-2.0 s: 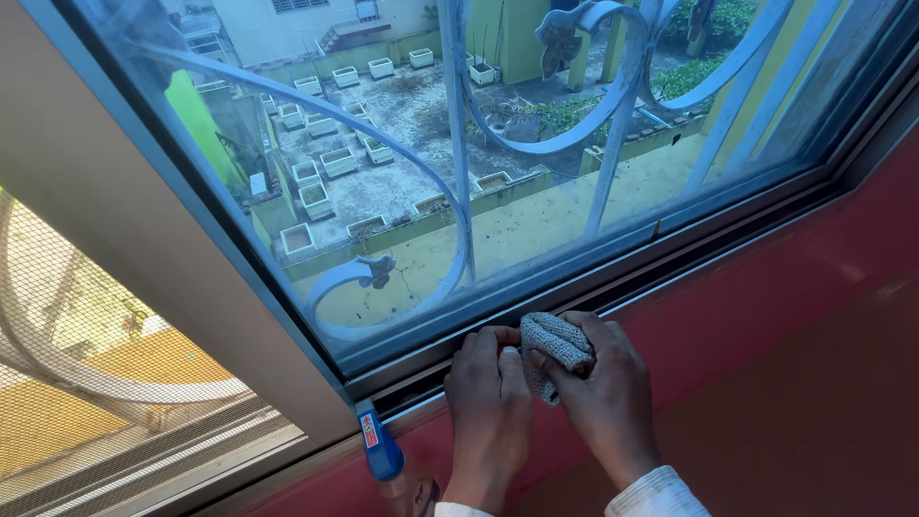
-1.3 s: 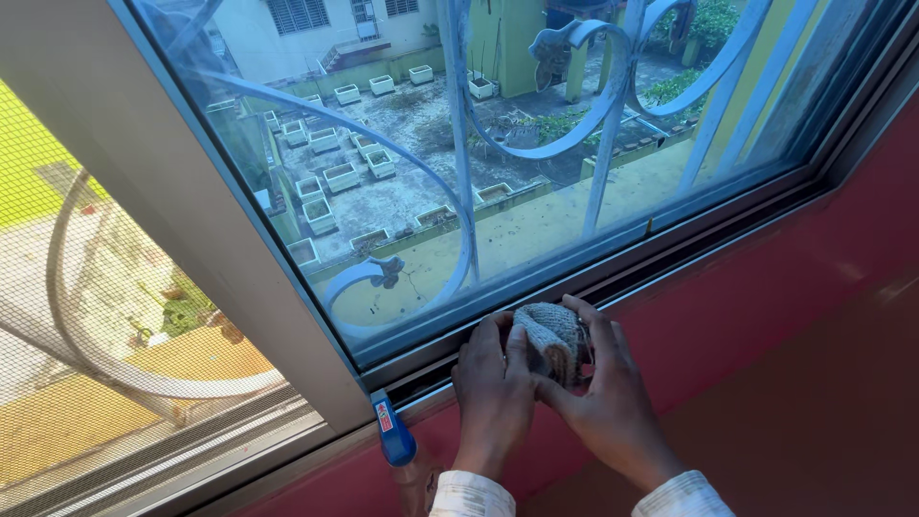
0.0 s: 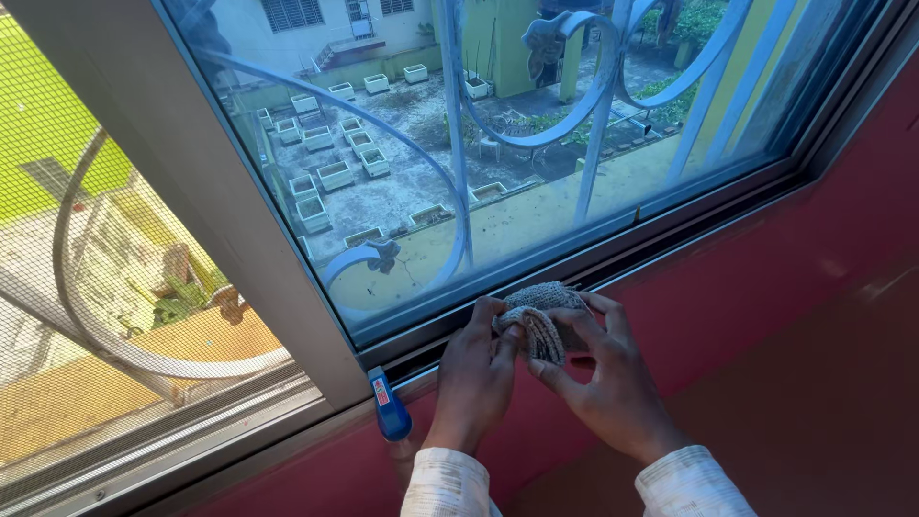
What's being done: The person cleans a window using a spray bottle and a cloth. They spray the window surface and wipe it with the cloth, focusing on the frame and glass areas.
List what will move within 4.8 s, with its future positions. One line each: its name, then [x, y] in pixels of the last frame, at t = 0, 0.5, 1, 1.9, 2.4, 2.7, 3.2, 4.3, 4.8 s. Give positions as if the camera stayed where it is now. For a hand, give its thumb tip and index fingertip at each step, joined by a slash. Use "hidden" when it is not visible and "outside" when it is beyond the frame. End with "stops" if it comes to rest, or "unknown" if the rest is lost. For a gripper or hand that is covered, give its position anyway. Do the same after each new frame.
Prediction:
grey knitted cloth: [546, 316] [539, 313] [542, 306] [542, 321] [530, 315] [523, 311] [525, 318] [569, 313] [539, 313]
left hand: [515, 326]/[505, 310] [516, 328]/[509, 312] [538, 328]/[505, 324] [537, 325]/[513, 313] [508, 311]/[508, 299] [505, 307]/[507, 297] [478, 300]/[496, 301] [503, 304]/[505, 319] [523, 305]/[507, 306]
right hand: [533, 362]/[547, 309] [538, 353]/[537, 318] [540, 350]/[547, 311] [543, 347]/[554, 294] [531, 349]/[525, 298] [528, 352]/[520, 297] [529, 338]/[530, 294] [561, 335]/[581, 280] [532, 332]/[545, 286]

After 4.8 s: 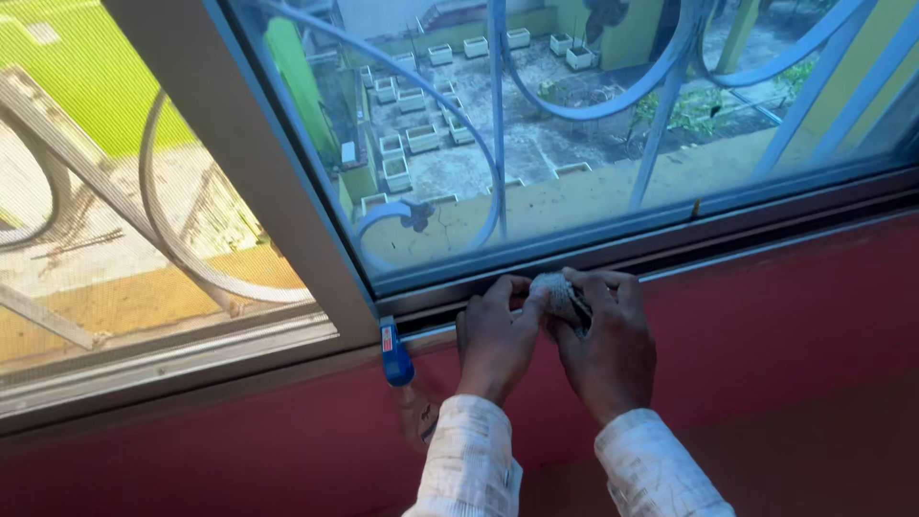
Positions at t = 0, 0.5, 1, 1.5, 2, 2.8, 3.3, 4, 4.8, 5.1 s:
grey knitted cloth: [556, 297] [572, 299] [633, 318] [582, 306] [578, 298] [586, 301] [589, 301] [584, 307] [589, 301] [581, 298]
left hand: [543, 287]/[530, 286] [542, 299]/[536, 290] [546, 309]/[542, 304] [541, 307]/[539, 305] [543, 303]/[540, 304] [552, 300]/[554, 273] [553, 300]/[558, 273] [548, 301]/[555, 269] [550, 300]/[555, 273] [549, 296]/[555, 265]
right hand: [545, 315]/[567, 271] [562, 317]/[585, 272] [619, 333]/[652, 290] [567, 322]/[602, 282] [581, 320]/[591, 272] [585, 323]/[594, 265] [574, 322]/[593, 269] [563, 328]/[579, 269] [567, 324]/[596, 261] [561, 316]/[589, 260]

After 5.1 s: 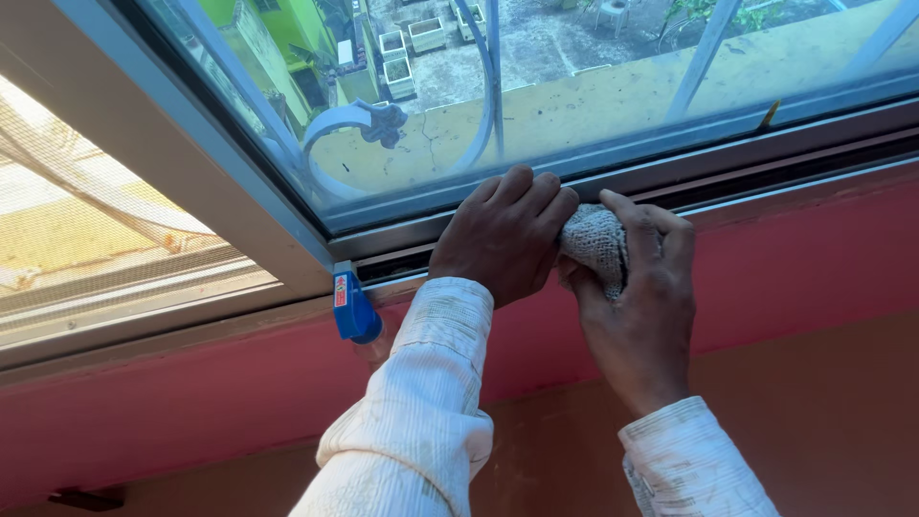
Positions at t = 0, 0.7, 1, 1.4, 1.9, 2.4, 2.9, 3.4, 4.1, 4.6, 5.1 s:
grey knitted cloth: [593, 243] [638, 236] [644, 229] [607, 235] [618, 239] [632, 235] [606, 238] [633, 234] [643, 230] [661, 228] [631, 228]
right hand: [566, 264]/[609, 193] [618, 259]/[644, 180] [609, 247]/[659, 172] [578, 251]/[623, 193] [603, 264]/[627, 193] [613, 261]/[640, 186] [586, 263]/[625, 193] [618, 263]/[648, 190] [619, 257]/[652, 185] [642, 244]/[681, 177] [617, 258]/[640, 186]

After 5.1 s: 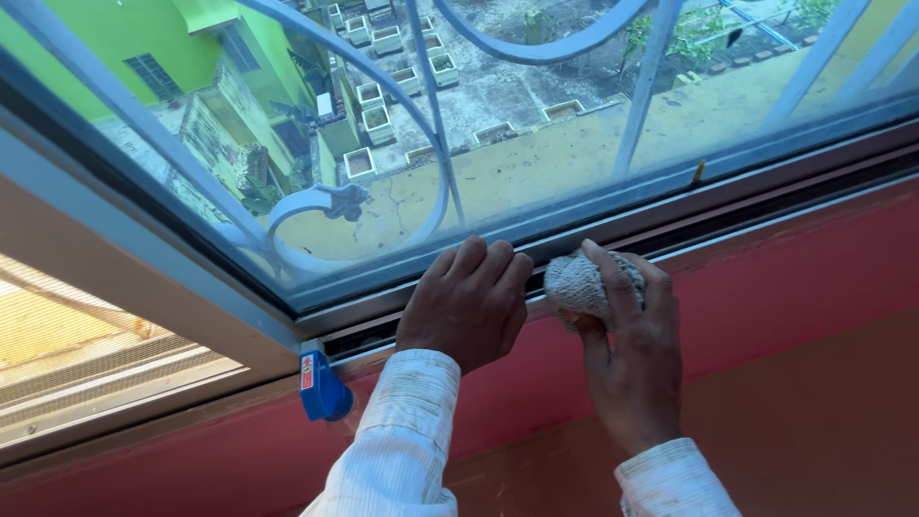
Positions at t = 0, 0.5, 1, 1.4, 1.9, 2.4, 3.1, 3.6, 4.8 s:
grey knitted cloth: [586, 284] [604, 292] [596, 285] [591, 295] [577, 290] [597, 287] [602, 284] [594, 284] [630, 278]
right hand: [578, 312]/[588, 245] [590, 307]/[619, 247] [587, 309]/[600, 243] [578, 321]/[603, 254] [572, 321]/[574, 253] [568, 315]/[607, 243] [572, 309]/[608, 240] [574, 311]/[600, 238] [609, 300]/[642, 232]

